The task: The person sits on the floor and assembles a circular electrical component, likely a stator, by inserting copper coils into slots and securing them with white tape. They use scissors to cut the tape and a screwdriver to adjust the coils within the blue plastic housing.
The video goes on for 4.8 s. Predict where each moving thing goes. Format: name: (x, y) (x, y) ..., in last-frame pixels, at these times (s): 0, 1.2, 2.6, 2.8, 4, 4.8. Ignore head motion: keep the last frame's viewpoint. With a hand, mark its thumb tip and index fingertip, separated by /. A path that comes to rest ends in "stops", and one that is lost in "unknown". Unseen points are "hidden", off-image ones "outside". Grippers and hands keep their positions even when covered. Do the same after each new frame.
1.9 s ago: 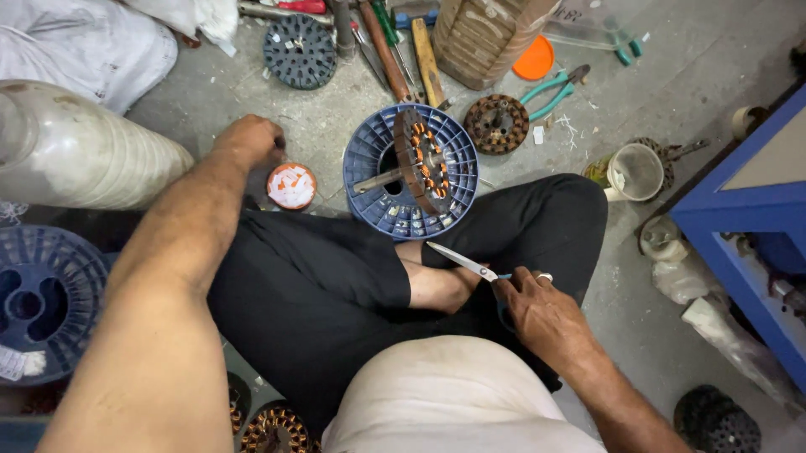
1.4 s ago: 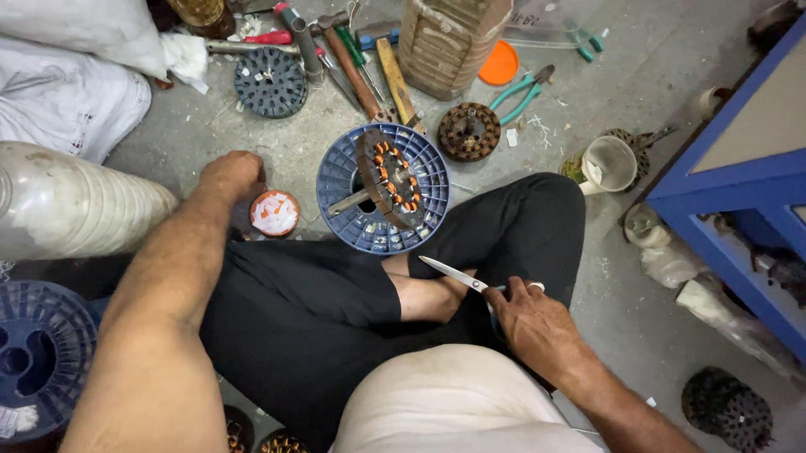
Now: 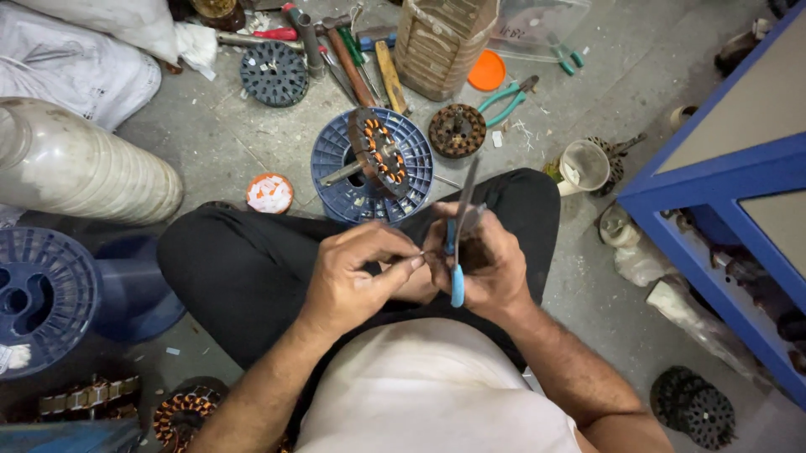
blue-handled scissors: (457, 239) (434, 262) (434, 257) (475, 248) (460, 283) (460, 283)
small white insulation strip: (422, 254) (403, 197) (403, 195) (386, 196) (393, 198) (387, 172)
left hand: (415, 261)/(410, 252) (398, 203)/(398, 193) (400, 201)/(399, 191) (382, 205)/(385, 193) (379, 199)/(381, 190) (371, 180)/(355, 129)
right hand: (426, 264)/(443, 207) (430, 329)/(429, 240) (423, 318)/(433, 235) (456, 301)/(471, 225) (411, 207)/(402, 190) (399, 182)/(388, 162)

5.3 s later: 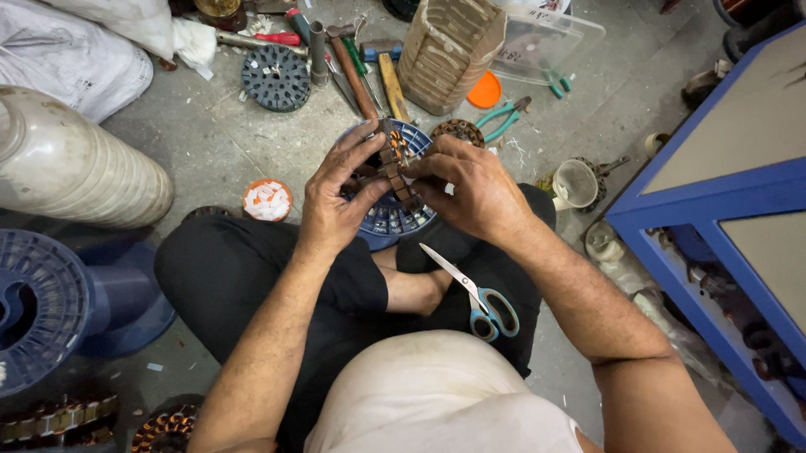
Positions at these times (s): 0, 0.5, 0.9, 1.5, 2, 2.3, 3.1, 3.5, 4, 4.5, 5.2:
left hand: (394, 189)/(383, 139) (394, 189)/(383, 140) (394, 188)/(382, 140) (396, 188)/(381, 141) (396, 189)/(382, 141) (397, 197)/(383, 141) (397, 192)/(383, 136) (391, 191)/(372, 155) (387, 190)/(384, 180) (389, 186)/(386, 178) (376, 177)/(366, 145)
right hand: (421, 192)/(411, 170) (421, 191)/(409, 170) (420, 191)/(409, 169) (422, 190)/(409, 172) (419, 189)/(407, 173) (419, 189)/(409, 169) (418, 194)/(410, 174) (421, 184)/(419, 168) (413, 186)/(413, 176) (413, 180)/(416, 168) (471, 181)/(474, 171)

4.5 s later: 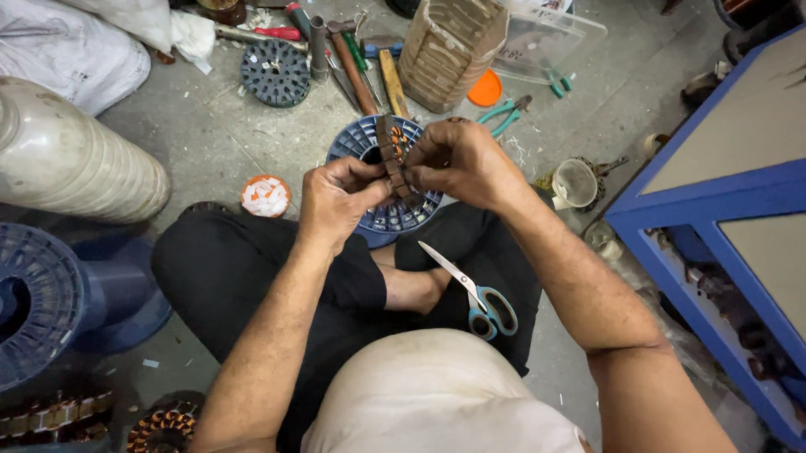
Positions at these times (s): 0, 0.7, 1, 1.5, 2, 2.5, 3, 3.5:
green-handled screwdriver: hidden hidden hidden (444, 165) (489, 222) (449, 239) (449, 248) (461, 244)
left hand: (387, 182)/(384, 174) (375, 174)/(364, 141) (411, 218)/(377, 102) (407, 211)/(392, 120) (391, 192)/(395, 124) (391, 190)/(397, 129) (394, 190)/(401, 135) (394, 194)/(401, 148)
right hand: (412, 177)/(415, 165) (470, 178)/(474, 168) (440, 177)/(445, 176) (460, 177)/(459, 166) (447, 205)/(459, 200) (422, 207)/(430, 204) (421, 207)/(421, 205) (421, 211)/(427, 211)

